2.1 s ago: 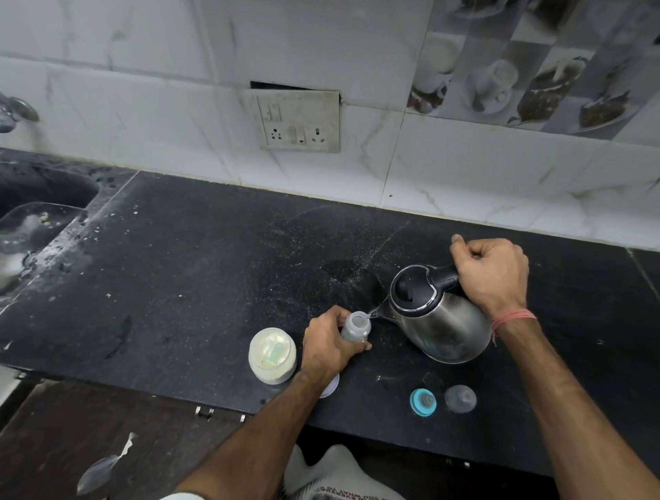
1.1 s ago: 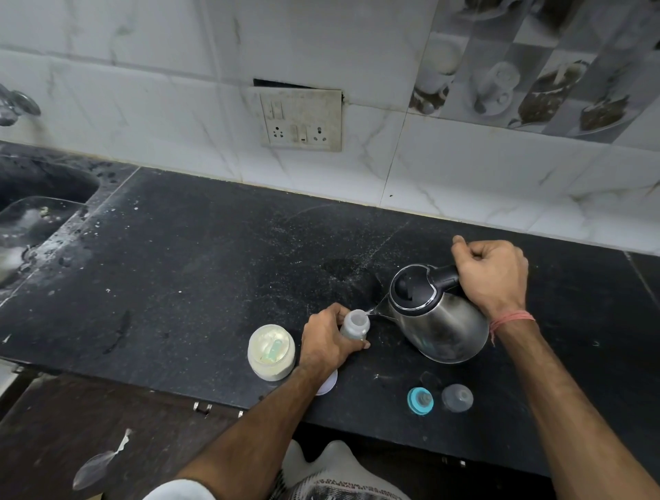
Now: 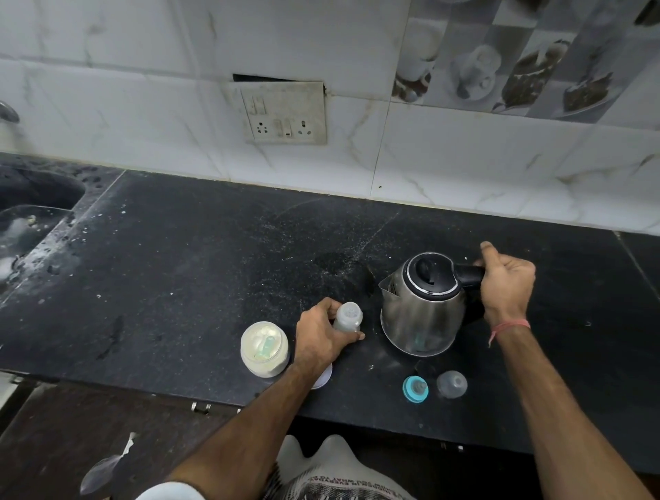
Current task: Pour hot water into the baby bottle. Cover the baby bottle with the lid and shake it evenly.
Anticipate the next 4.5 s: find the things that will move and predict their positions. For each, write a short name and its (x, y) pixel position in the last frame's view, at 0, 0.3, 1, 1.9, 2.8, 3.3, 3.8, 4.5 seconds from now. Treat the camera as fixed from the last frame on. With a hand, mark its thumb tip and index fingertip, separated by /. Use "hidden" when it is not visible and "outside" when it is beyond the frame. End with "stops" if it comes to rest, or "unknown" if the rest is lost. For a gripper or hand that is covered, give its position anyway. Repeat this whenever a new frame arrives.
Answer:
translucent baby bottle: (346, 320) (347, 320) (360, 336) (369, 352) (361, 357) stops
turquoise nipple ring: (416, 389) (416, 389) (416, 389) (408, 359) (369, 349) stops
left hand: (365, 338)/(344, 316) (363, 341)/(344, 319) (377, 351)/(358, 329) (389, 365)/(374, 342) (370, 359)/(362, 355) (376, 358)/(370, 357) (381, 361)/(372, 350) (385, 363)/(371, 347)
right hand: (483, 243)/(472, 267) (483, 247)/(468, 273) (476, 327)/(487, 331) (411, 363)/(416, 357) (371, 358)/(359, 336) (354, 347)/(382, 334) (368, 356)/(372, 329) (369, 364)/(361, 331)

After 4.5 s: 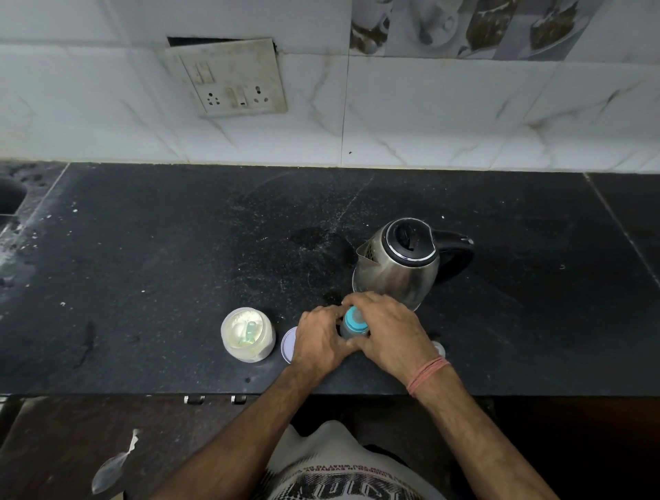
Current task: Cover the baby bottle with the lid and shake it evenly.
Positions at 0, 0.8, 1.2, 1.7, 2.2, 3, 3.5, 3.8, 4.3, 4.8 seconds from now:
clear bottle cap: (438, 349) (438, 349) (438, 349) (438, 349) (438, 349) (438, 349) (425, 354) (390, 334) (379, 334) (369, 321)
left hand: (370, 332)/(356, 318) (363, 330)/(357, 327) (353, 327)/(357, 320) (363, 329)/(357, 321) (360, 330)/(353, 327) (357, 325)/(344, 328) (370, 335)/(347, 316) (369, 335)/(348, 317) (370, 335)/(349, 316) (361, 329)/(348, 325)
right hand: (355, 335)/(343, 305) (344, 324)/(370, 304) (340, 319)/(366, 311) (343, 321)/(367, 316) (338, 315)/(371, 319) (339, 312)/(369, 323) (410, 374)/(413, 344) (399, 342)/(395, 325) (375, 349)/(379, 323) (348, 309)/(364, 307)

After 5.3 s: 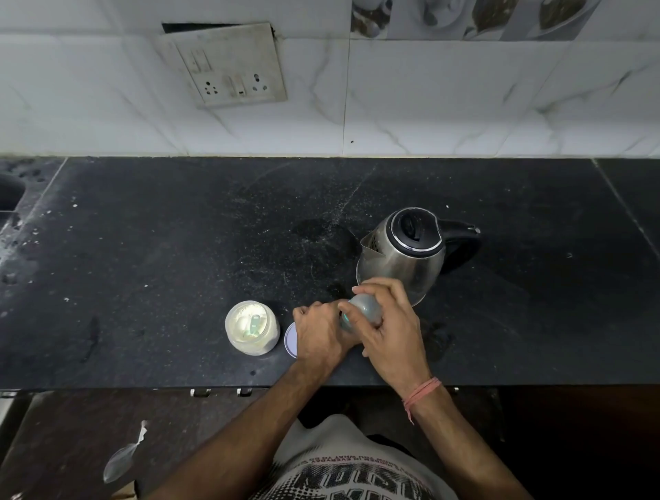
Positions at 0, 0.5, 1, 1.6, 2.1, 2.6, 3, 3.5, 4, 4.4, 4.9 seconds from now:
translucent baby bottle: (348, 323) (349, 323) (351, 324) (351, 326) (354, 328) (375, 324) (411, 325) (407, 319) (419, 321) (423, 321) (416, 311)
turquoise nipple ring: (357, 313) (354, 312) (357, 311) (354, 315) (354, 317) (391, 314) (454, 307) (456, 302) (467, 306) (467, 303) (461, 292)
clear bottle cap: (363, 308) (355, 309) (360, 307) (355, 309) (355, 311) (404, 308) (476, 299) (479, 293) (493, 304) (495, 301) (485, 288)
left hand: (364, 318)/(349, 322) (357, 320)/(346, 324) (359, 317)/(348, 316) (356, 318)/(350, 315) (351, 322)/(347, 317) (369, 350)/(346, 302) (376, 360)/(369, 318) (386, 366)/(361, 315) (392, 371)/(363, 315) stops
right hand: (345, 305)/(355, 291) (341, 307)/(346, 296) (341, 322)/(353, 299) (345, 327)/(353, 285) (342, 326)/(349, 290) (370, 324)/(409, 278) (430, 310)/(469, 276) (435, 299)/(476, 271) (439, 303)/(480, 274) (442, 304)/(486, 271) (438, 292)/(472, 261)

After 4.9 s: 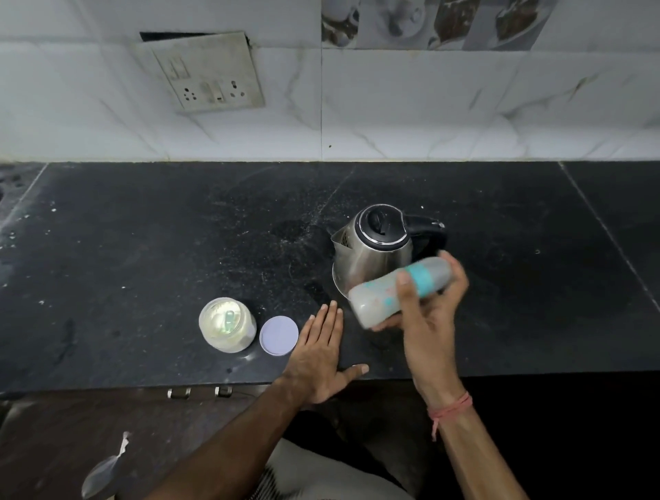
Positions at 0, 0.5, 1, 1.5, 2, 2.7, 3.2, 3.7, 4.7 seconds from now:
translucent baby bottle: (378, 299) (359, 329) (379, 312) (374, 314) (374, 321) (381, 312) (377, 327) (371, 339) (369, 341)
turquoise nipple ring: (420, 279) (389, 301) (415, 296) (415, 295) (406, 293) (420, 286) (405, 295) (400, 307) (403, 315)
clear bottle cap: (436, 272) (404, 289) (430, 290) (429, 289) (421, 282) (434, 278) (418, 280) (413, 292) (415, 304)
right hand: (398, 280)/(431, 251) (382, 301)/(411, 269) (394, 297)/(424, 272) (401, 293)/(430, 271) (405, 290)/(424, 262) (400, 288)/(427, 261) (395, 294)/(428, 260) (388, 304)/(417, 274) (389, 304)/(416, 287)

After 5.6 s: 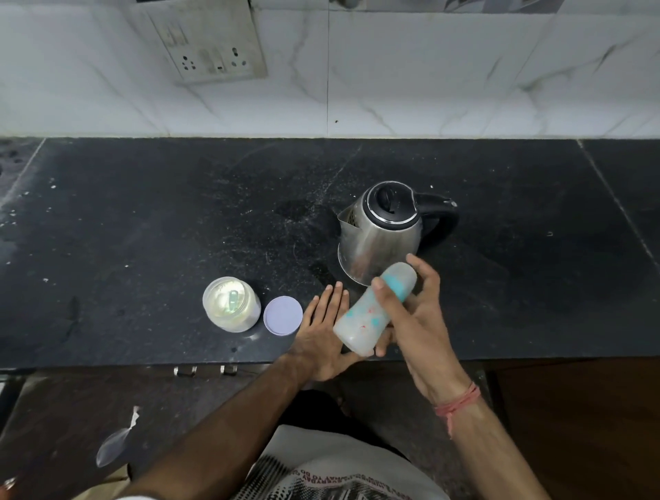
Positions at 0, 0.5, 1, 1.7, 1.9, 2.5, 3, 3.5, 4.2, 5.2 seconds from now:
translucent baby bottle: (364, 322) (365, 319) (416, 292) (402, 294) (402, 293) (371, 322) (396, 297) (406, 282) (423, 282) (402, 312)
turquoise nipple ring: (393, 288) (396, 291) (465, 283) (449, 285) (449, 281) (400, 289) (431, 267) (452, 265) (468, 263) (437, 278)
clear bottle cap: (402, 275) (410, 277) (481, 279) (462, 282) (465, 278) (413, 274) (446, 253) (468, 260) (481, 259) (451, 267)
right hand: (385, 277)/(411, 254) (370, 308)/(405, 257) (437, 284)/(468, 255) (424, 282)/(445, 260) (423, 277)/(450, 255) (391, 291)/(417, 250) (421, 267)/(445, 231) (428, 265)/(450, 238) (446, 262)/(463, 236) (432, 275)/(446, 244)

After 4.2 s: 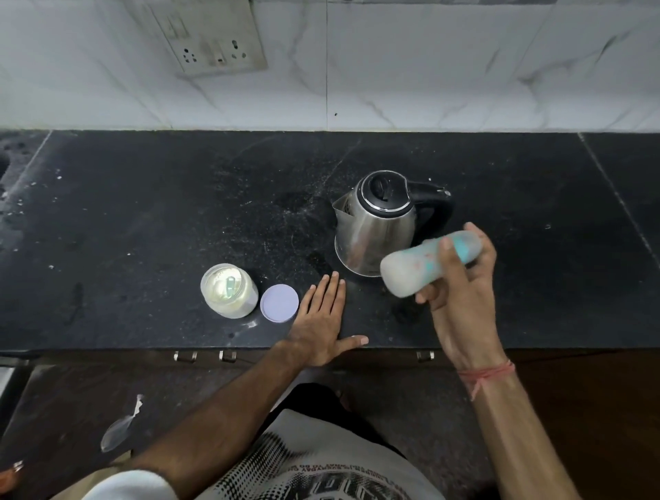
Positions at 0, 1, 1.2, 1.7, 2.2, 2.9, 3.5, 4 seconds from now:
translucent baby bottle: (414, 268) (392, 296) (402, 288) (388, 301) (390, 301) (377, 306) (388, 289) (402, 279)
turquoise nipple ring: (458, 248) (426, 263) (444, 261) (421, 263) (422, 269) (409, 273) (429, 266) (443, 257)
clear bottle cap: (470, 244) (440, 252) (459, 254) (434, 252) (433, 260) (423, 258) (446, 258) (458, 252)
right hand: (435, 247)/(454, 223) (420, 259)/(437, 230) (426, 261)/(444, 233) (416, 260)/(430, 229) (426, 261)/(428, 242) (392, 281)/(425, 233) (403, 271)/(434, 237) (414, 260)/(439, 232)

